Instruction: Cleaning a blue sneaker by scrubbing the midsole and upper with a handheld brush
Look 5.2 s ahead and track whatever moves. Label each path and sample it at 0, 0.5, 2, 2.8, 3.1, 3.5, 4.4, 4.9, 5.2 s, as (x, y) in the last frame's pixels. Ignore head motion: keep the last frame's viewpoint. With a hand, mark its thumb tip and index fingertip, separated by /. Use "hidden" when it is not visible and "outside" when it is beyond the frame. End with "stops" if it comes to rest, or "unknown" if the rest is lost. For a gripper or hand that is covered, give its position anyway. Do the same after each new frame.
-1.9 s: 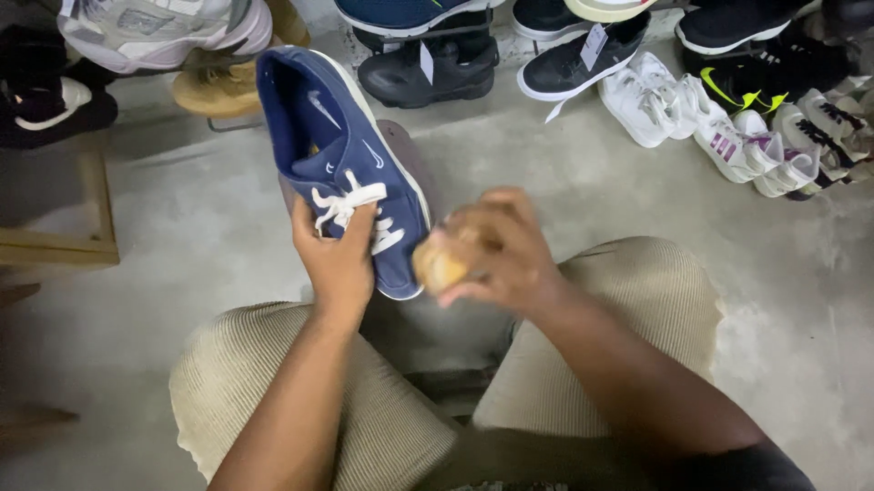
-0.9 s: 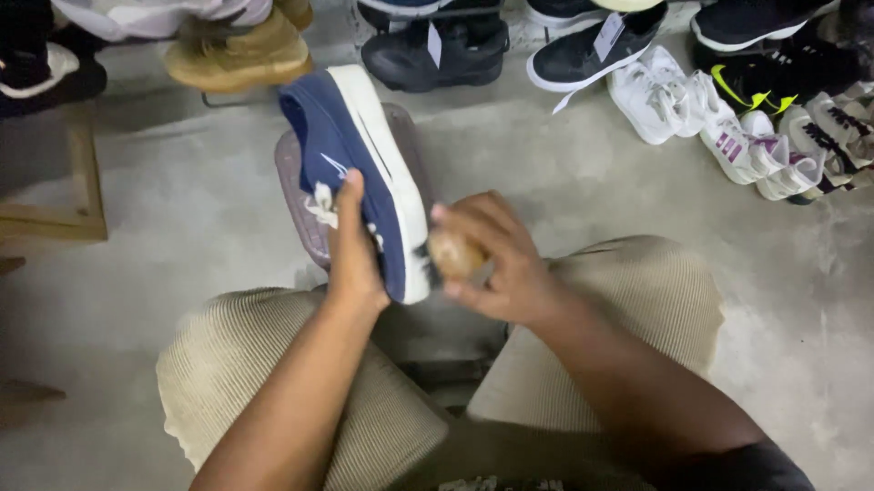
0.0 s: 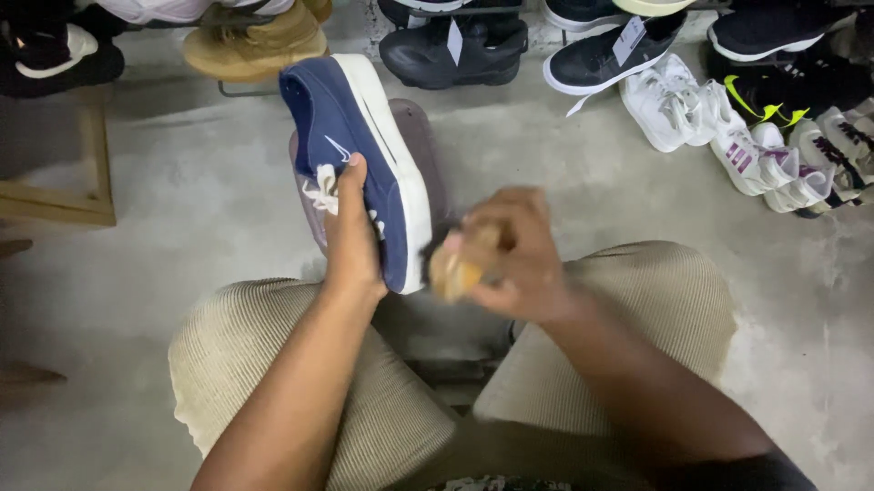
blue sneaker with white sole and laces: (361, 169) (364, 164) (360, 153) (342, 151) (343, 149) (332, 138) (358, 143) stops
wooden shoe brush: (459, 262) (442, 293) (455, 241) (436, 269) (449, 258) (468, 234) (470, 245) (465, 246) (481, 229)
left hand: (355, 133)/(365, 153) (365, 138)/(371, 154) (376, 138)/(350, 149) (345, 141)/(343, 154) (348, 146)/(341, 153) (350, 167)/(329, 148) (385, 190)/(331, 159) (397, 193)/(346, 148) (385, 187)/(337, 155)
right hand: (450, 275)/(445, 242) (434, 311)/(426, 291) (445, 251)/(451, 212) (427, 286)/(412, 274) (441, 269)/(430, 245) (463, 256)/(452, 214) (460, 264)/(450, 234) (451, 266)/(439, 241) (474, 254)/(467, 207)

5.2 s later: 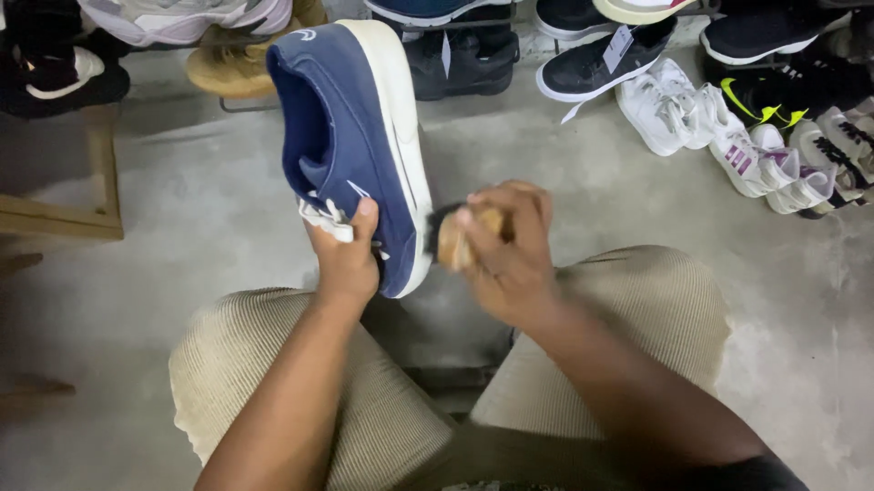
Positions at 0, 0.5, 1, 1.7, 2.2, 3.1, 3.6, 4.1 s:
blue sneaker with white sole and laces: (355, 154) (366, 158) (390, 167) (360, 161) (357, 163) (379, 169) (389, 175) (422, 193)
wooden shoe brush: (464, 235) (459, 252) (464, 241) (463, 236) (437, 260) (453, 242) (476, 206) (488, 220)
left hand: (375, 197)/(329, 167) (365, 178)/(335, 159) (323, 169)/(360, 169) (297, 192)/(344, 149) (313, 161)/(339, 151) (325, 179)/(350, 170) (330, 170)/(351, 172) (362, 180)/(400, 167)
right hand: (458, 260)/(449, 214) (456, 279)/(443, 236) (450, 265)/(444, 221) (468, 221)/(472, 214) (422, 284)/(406, 254) (441, 263)/(431, 232) (466, 228)/(470, 179) (469, 239)/(453, 175)

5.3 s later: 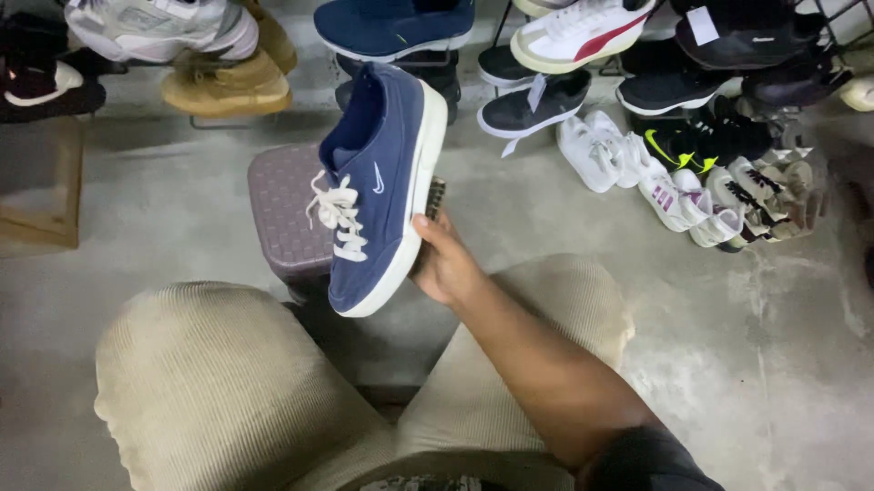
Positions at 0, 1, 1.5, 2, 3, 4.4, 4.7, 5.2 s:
blue sneaker with white sole and laces: (382, 188) (373, 221) (329, 201) (297, 170) (332, 176) (336, 192) (324, 181) (316, 176)
wooden shoe brush: (434, 200) (427, 213) (367, 202) (366, 169) (388, 170) (377, 199) stops
left hand: (264, 186)/(289, 179) (345, 170)/(359, 181) (309, 172)/(320, 205) (283, 175)/(280, 210) (328, 176)/(327, 213) (321, 185)/(315, 220) (310, 180)/(312, 213) (299, 173)/(294, 205)
right hand: (416, 217)/(400, 189) (409, 204)/(395, 209) (373, 226)/(355, 181) (363, 175)/(351, 177) (386, 183)/(370, 153) (369, 213)/(356, 190) stops

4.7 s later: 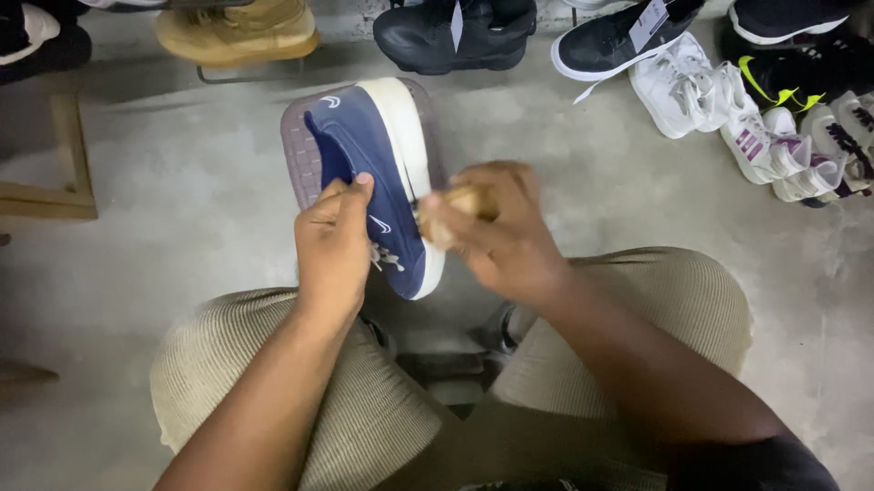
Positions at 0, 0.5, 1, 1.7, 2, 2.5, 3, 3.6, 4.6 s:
blue sneaker with white sole and laces: (382, 187) (373, 183) (359, 172) (390, 189) (394, 187) (402, 192) (409, 198) (408, 206) (400, 210)
wooden shoe brush: (452, 213) (449, 213) (459, 193) (445, 212) (437, 230) (443, 223) (459, 192) (457, 201) (430, 240)
left hand: (365, 186)/(371, 230) (352, 179)/(351, 224) (344, 162)/(363, 214) (389, 193)/(401, 203) (383, 189)/(407, 197) (394, 206)/(409, 194) (401, 183)/(422, 194) (378, 168)/(408, 186) (372, 162)/(404, 187)
right hand: (440, 239)/(427, 204) (441, 236)/(424, 203) (450, 218)/(432, 177) (437, 221)/(413, 207) (432, 239)/(402, 238) (437, 246)/(408, 233) (450, 210)/(435, 176) (439, 223)/(427, 190) (427, 260)/(400, 252)

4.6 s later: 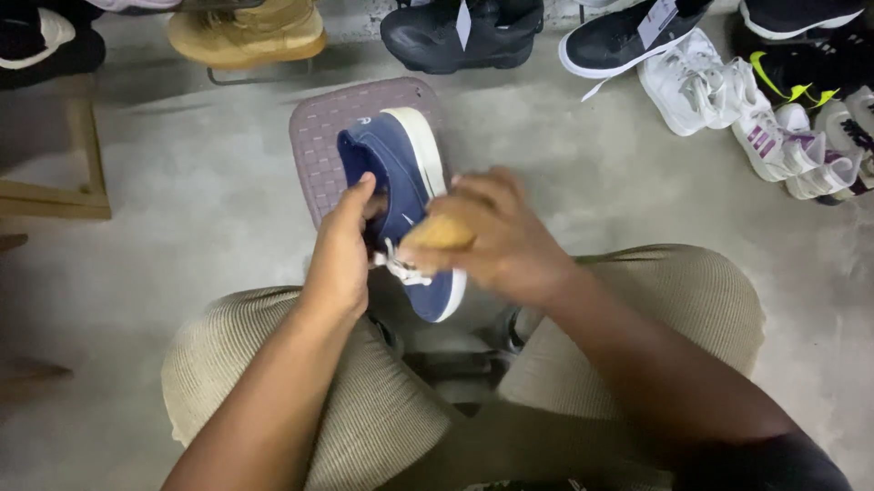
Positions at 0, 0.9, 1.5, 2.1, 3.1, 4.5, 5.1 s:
blue sneaker with white sole and laces: (404, 211) (388, 190) (383, 180) (401, 185) (420, 197) (390, 185) (382, 179)
wooden shoe brush: (434, 240) (451, 208) (462, 215) (456, 217) (486, 174) (468, 199) (478, 186)
left hand: (376, 164)/(408, 188) (375, 192)/(379, 202) (379, 180)/(392, 196) (388, 192)/(406, 222) (397, 188)/(437, 202) (361, 172)/(396, 194) (382, 194)/(383, 197)
right hand: (431, 260)/(405, 253) (449, 233)/(428, 213) (451, 245)/(436, 232) (441, 238)/(425, 228) (475, 194)/(461, 154) (461, 219)/(443, 191) (471, 210)/(473, 153)

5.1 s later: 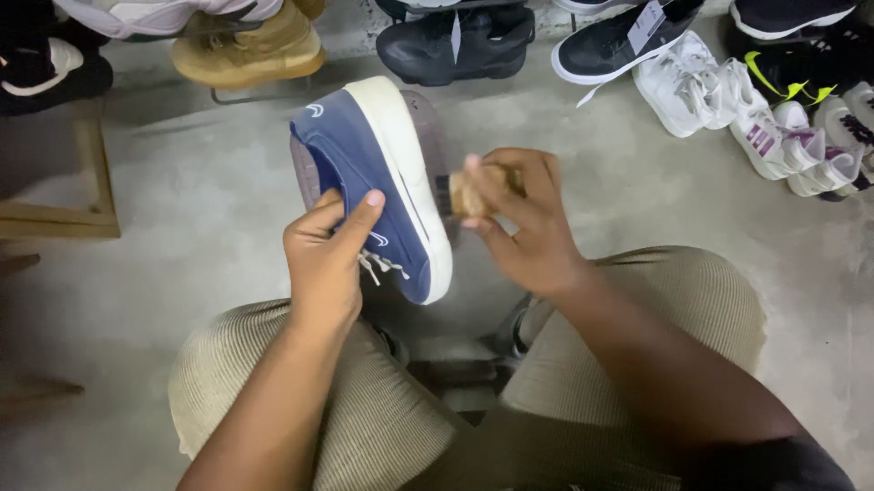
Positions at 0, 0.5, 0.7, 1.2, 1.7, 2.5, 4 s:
blue sneaker with white sole and laces: (380, 188) (418, 201) (422, 198) (390, 185) (404, 181) (391, 175) (346, 181)
wooden shoe brush: (472, 192) (486, 188) (492, 187) (445, 248) (467, 223) (458, 219) (434, 257)
left hand: (379, 203)/(381, 206) (426, 216)/(403, 173) (429, 197)/(360, 158) (409, 177)/(375, 176) (431, 204)/(376, 159) (421, 196)/(357, 153) (374, 180)/(321, 162)
right hand: (467, 216)/(466, 161) (461, 235)/(477, 151) (464, 223)/(490, 146) (450, 282)/(427, 244) (464, 254)/(448, 227) (452, 245)/(439, 211) (424, 287)/(410, 254)

